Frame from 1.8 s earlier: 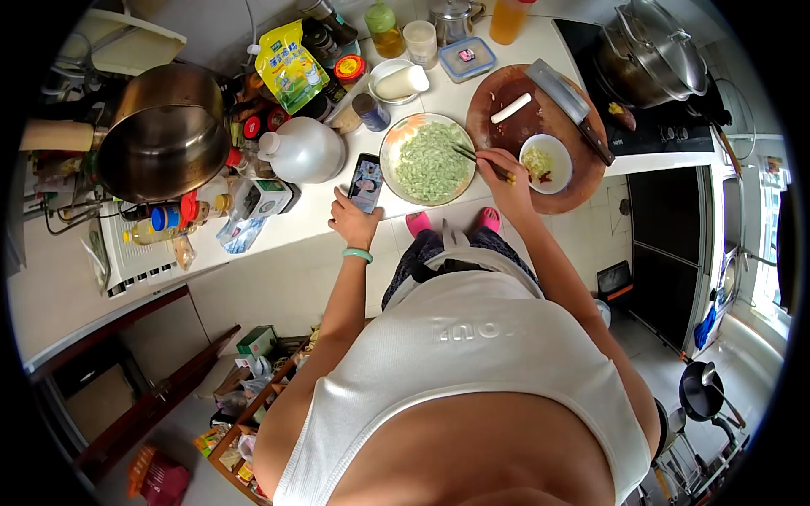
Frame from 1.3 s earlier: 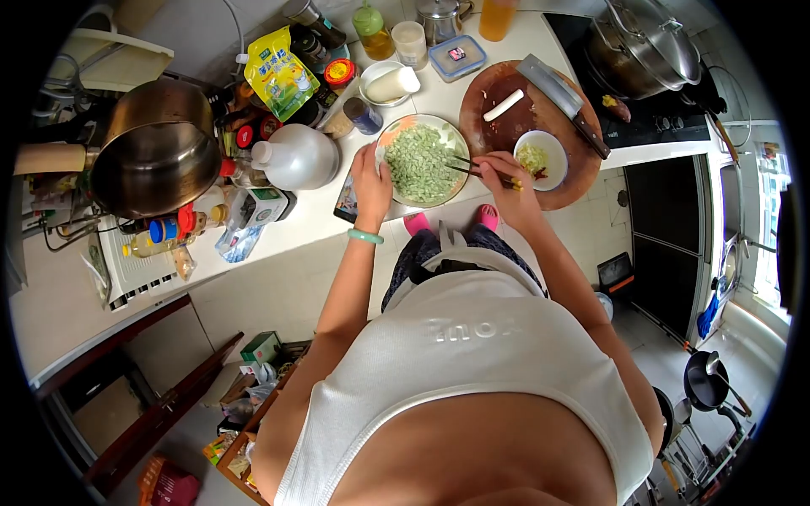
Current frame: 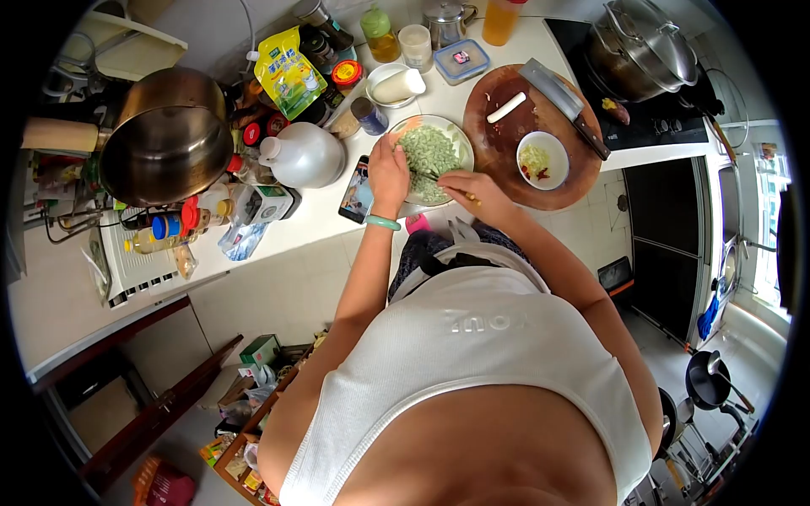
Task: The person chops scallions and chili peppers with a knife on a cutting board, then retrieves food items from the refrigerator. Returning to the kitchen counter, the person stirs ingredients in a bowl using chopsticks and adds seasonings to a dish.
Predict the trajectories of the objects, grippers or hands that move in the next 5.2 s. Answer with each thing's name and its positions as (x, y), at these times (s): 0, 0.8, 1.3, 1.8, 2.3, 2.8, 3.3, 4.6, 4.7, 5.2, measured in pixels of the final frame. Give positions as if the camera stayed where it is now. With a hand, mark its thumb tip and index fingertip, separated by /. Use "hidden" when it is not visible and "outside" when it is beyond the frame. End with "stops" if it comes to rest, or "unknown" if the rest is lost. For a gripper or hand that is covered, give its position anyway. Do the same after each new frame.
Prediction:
black smartphone: (357, 191) (357, 191) (357, 191) (366, 177) (366, 188) (366, 182) (350, 211) (333, 220) (333, 217) (332, 214)
pair of dark chopsticks with gold ends: (449, 187) (478, 142) (461, 159) (476, 180) (455, 189) (483, 187) (487, 188) (482, 171) stops
left hand: (401, 147)/(387, 133) (385, 148)/(372, 124) (383, 172)/(374, 144) (365, 194)/(364, 171) (342, 179)/(343, 158) (376, 203)/(348, 185) (371, 223)/(340, 218) (356, 225)/(325, 239) (355, 221)/(324, 237) (326, 229)/(317, 219)
right hand: (449, 191)/(443, 183) (477, 149)/(470, 144) (460, 163)/(455, 158) (476, 184)/(471, 178) (449, 188)/(446, 182) (481, 191)/(476, 182) (486, 190)/(484, 182) (481, 171)/(478, 163) stops

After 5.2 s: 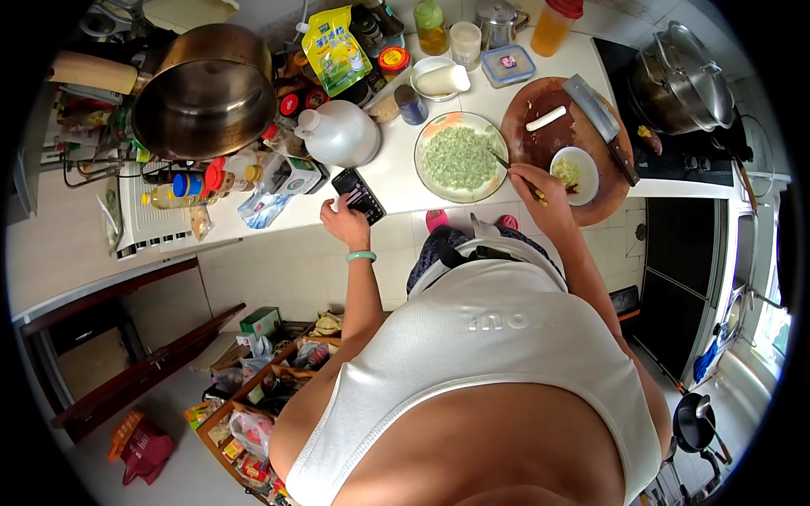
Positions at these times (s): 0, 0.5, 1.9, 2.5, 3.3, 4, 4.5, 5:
pair of dark chopsticks with gold ends: (519, 177) (521, 182) (474, 199) (460, 189) (495, 147) (511, 163) (509, 172) (487, 177)
left hand: (350, 209)/(343, 198) (344, 211)/(344, 193) (343, 226)/(342, 207) (327, 190)/(329, 177) (418, 152)/(421, 136) stops
right hand: (518, 178)/(516, 169) (522, 185)/(520, 175) (472, 201)/(469, 194) (453, 188)/(448, 179) (496, 153)/(495, 146) (514, 159)/(511, 155) (506, 170)/(501, 167) (486, 177)/(483, 169)

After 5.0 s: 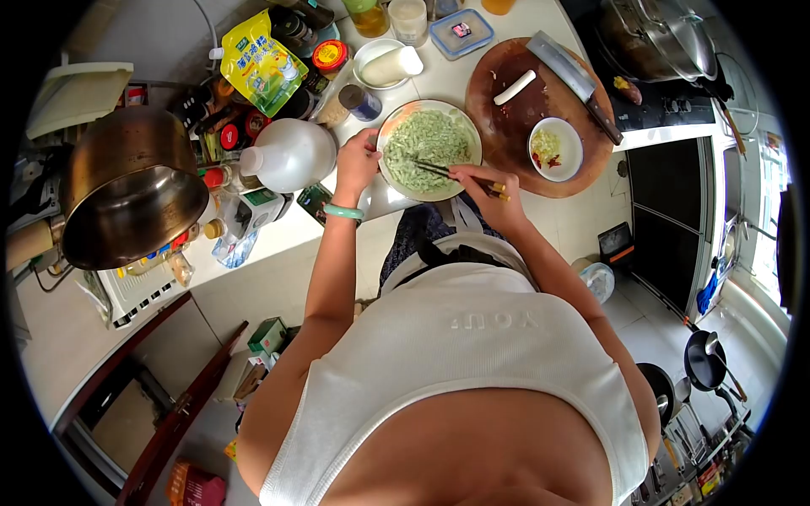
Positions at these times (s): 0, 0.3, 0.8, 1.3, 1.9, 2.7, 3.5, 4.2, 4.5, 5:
pair of dark chopsticks with gold ends: (462, 178) (477, 168) (468, 177) (465, 170) (464, 146) (470, 188) (497, 182) (486, 173) (451, 200) (498, 180)
right hand: (461, 179)/(456, 170) (477, 167)/(473, 157) (468, 180)/(464, 170) (466, 173)/(463, 164) (467, 153)/(462, 144) (465, 191)/(459, 182) (488, 185)/(484, 176) (483, 174)/(478, 166) (447, 204)/(441, 197) (492, 179)/(489, 170)

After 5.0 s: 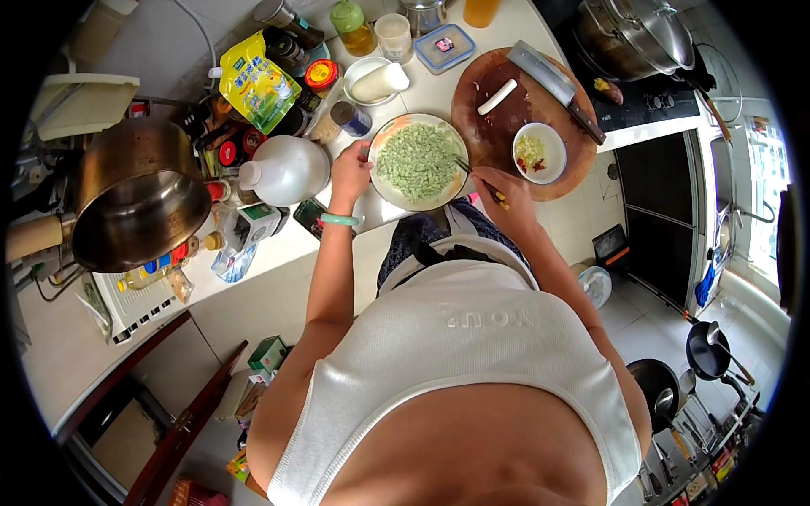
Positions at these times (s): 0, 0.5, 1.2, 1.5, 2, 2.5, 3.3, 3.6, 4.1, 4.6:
pair of dark chopsticks with gold ends: (481, 182) (478, 181) (426, 162) (427, 160) (448, 177) stops
blue seasoning shaker: (351, 119) (351, 119) (351, 119) (351, 119) (351, 119) (351, 119) (351, 119) (343, 119) (352, 109) (629, 168)
left hand: (370, 165)/(368, 145) (371, 165)/(368, 145) (370, 155)/(366, 142) (366, 156)/(360, 141) (363, 145)/(358, 142) (524, 210)/(515, 209) (494, 168)/(487, 162) (356, 120)/(329, 118) (375, 105)/(344, 95) (642, 181)/(638, 166)
right hand: (477, 183)/(474, 175) (475, 186)/(472, 177) (447, 199)/(435, 189) (449, 198)/(434, 184) (513, 222)/(512, 205) (560, 238)/(561, 236) (603, 243)/(606, 242) (598, 235)/(603, 220) (610, 197)/(611, 181) (601, 185)/(664, 174)

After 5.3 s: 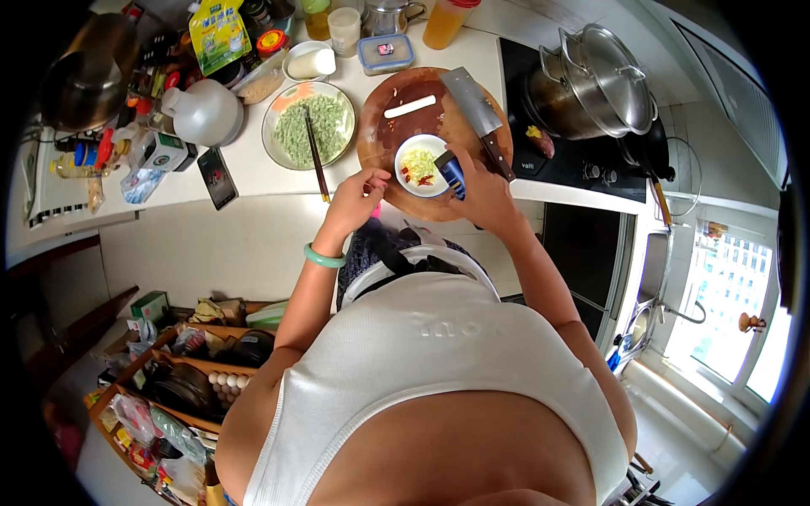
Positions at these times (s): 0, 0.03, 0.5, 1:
right hand: (457, 198)/(455, 148) (456, 198)/(454, 148) (447, 198)/(455, 148) (441, 200)/(452, 149)

